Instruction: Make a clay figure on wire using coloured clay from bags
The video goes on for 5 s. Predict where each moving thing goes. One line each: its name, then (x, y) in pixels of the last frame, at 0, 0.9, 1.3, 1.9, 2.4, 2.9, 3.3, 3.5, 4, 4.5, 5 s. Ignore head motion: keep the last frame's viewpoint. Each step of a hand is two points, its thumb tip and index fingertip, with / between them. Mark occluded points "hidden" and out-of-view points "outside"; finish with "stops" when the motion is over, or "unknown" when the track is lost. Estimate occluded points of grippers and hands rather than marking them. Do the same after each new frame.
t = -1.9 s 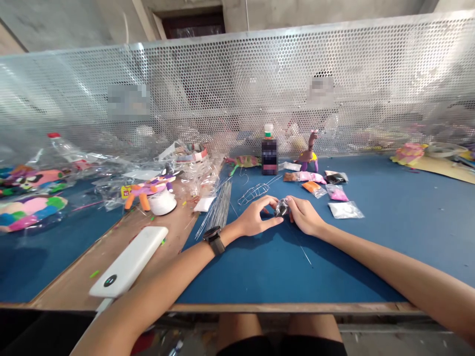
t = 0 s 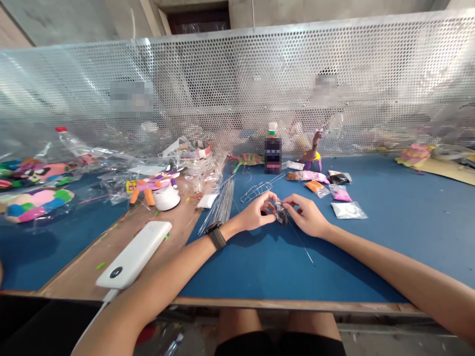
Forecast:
left hand: (277, 220)/(277, 205) (281, 205)/(274, 206) (275, 212)/(271, 206) (278, 213)/(273, 209) (280, 215)/(275, 213) (275, 209)/(273, 210) (274, 212)/(272, 211) (275, 210)/(273, 210) (277, 211)/(274, 209) (271, 209)/(271, 209) (272, 205)/(267, 210)

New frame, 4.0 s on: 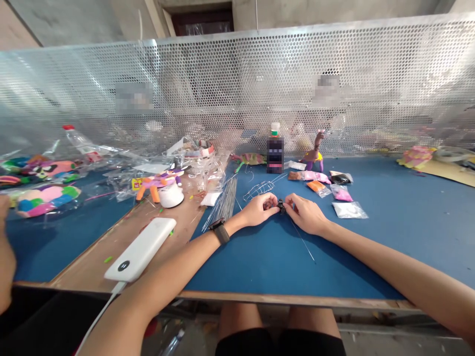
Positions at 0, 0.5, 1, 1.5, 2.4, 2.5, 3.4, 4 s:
left hand: (279, 209)/(276, 208) (273, 208)/(273, 208) (274, 204)/(269, 208) (274, 200)/(272, 202) (278, 204)/(275, 203) (281, 208)/(275, 208) stops
right hand: (285, 205)/(287, 206) (284, 210)/(284, 212) (284, 209)/(284, 211) (285, 210)/(284, 205) (283, 208)/(288, 189) (280, 210)/(282, 193) (282, 208)/(285, 211) (290, 195)/(292, 202)

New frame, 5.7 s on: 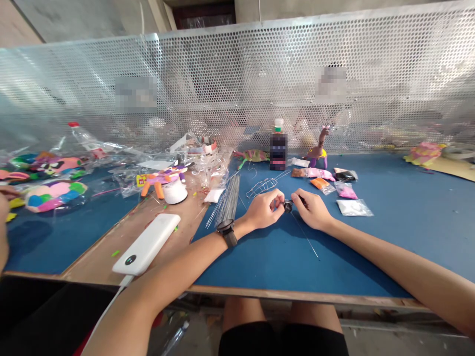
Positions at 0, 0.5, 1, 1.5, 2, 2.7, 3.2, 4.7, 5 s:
right hand: (292, 195)/(296, 205) (289, 199)/(293, 206) (289, 200)/(289, 203) stops

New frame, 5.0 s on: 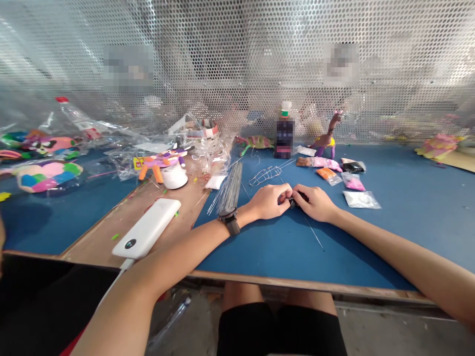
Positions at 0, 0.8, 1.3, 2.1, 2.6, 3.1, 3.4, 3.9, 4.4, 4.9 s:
small clear bag of black clay: (292, 202) (292, 201) (292, 202) (293, 202) (285, 186) (292, 190) (292, 190) (287, 183) (288, 187) (292, 188)
lump of black clay: (304, 196) (303, 195) (303, 196) (303, 196) (311, 185) (303, 194) (304, 193) (308, 185) (305, 192) (306, 193)
left hand: (286, 202)/(287, 200) (286, 202)/(287, 200) (286, 202)/(287, 201) (285, 202)/(287, 201) (280, 185)/(281, 183) (285, 189)/(286, 188) (287, 189)/(287, 190) (281, 182)/(282, 181) (283, 185)/(285, 184) (286, 187)/(288, 187)
right hand: (293, 193)/(293, 200) (293, 193)/(293, 200) (293, 193)/(293, 200) (292, 193)/(293, 201) (299, 181)/(298, 189) (287, 198)/(290, 188) (288, 195)/(295, 194) (301, 184)/(297, 177) (291, 195)/(288, 182) (293, 193)/(295, 189)

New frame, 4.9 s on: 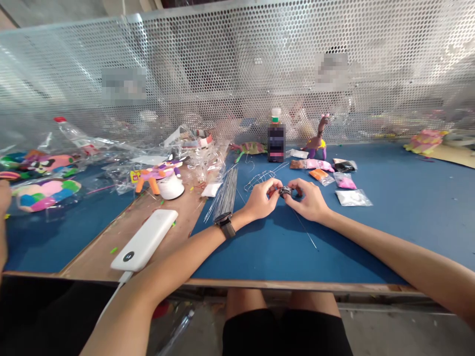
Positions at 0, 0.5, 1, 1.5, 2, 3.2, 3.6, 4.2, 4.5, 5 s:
small clear bag of black clay: (285, 191) (291, 189) (289, 194) (288, 191) (284, 183) (287, 184) (284, 189) (285, 193) (285, 195) (289, 202)
lump of black clay: (298, 195) (297, 195) (296, 196) (296, 193) (299, 181) hidden (297, 177) (292, 190) (290, 184) (287, 182)
left hand: (279, 190)/(281, 190) (289, 199)/(287, 200) (283, 192)/(281, 192) (282, 190)/(280, 190) (273, 183)/(271, 183) (278, 183)/(273, 185) (278, 185)/(278, 186) (281, 190)/(280, 191) (282, 189)/(283, 176) (284, 200)/(295, 186)
right hand: (286, 195)/(288, 192) (293, 191)/(296, 189) (287, 200)/(281, 192) (287, 192)/(283, 188) (304, 174)/(298, 176) (307, 167)/(318, 184) (291, 185)/(294, 166) (287, 194)/(279, 187) (290, 186)/(285, 182) (285, 194)/(280, 176)

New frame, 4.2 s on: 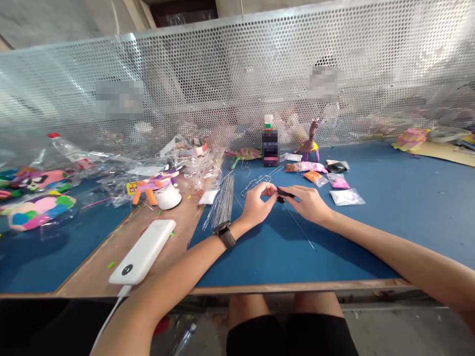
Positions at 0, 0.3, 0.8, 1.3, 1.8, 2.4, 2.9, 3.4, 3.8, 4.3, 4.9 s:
small clear bag of black clay: (281, 196) (281, 198) (285, 205) (283, 191) (283, 187) (286, 191) (280, 183) (271, 183) (280, 187) (283, 192) (283, 194)
lump of black clay: (288, 193) (286, 188) (282, 185) (287, 183) (293, 183) (285, 199) (292, 197) (288, 189) (295, 200) (297, 198) (302, 193)
left hand: (277, 193)/(276, 194) (278, 192)/(278, 180) (281, 203)/(291, 189) (278, 192)/(275, 190) (278, 192)/(269, 193) (274, 194)/(276, 196) (275, 187)/(266, 188) (270, 187)/(267, 183) (280, 192)/(271, 189) (280, 195)/(280, 192) (281, 194)/(274, 193)
right hand: (283, 197)/(275, 191) (286, 189)/(281, 185) (281, 198)/(275, 179) (283, 197)/(283, 184) (286, 189)/(286, 181) (281, 195)/(279, 198) (288, 185)/(294, 200) (284, 198)/(276, 182) (283, 194)/(283, 184) (287, 188)/(291, 199) (289, 188)/(293, 199)

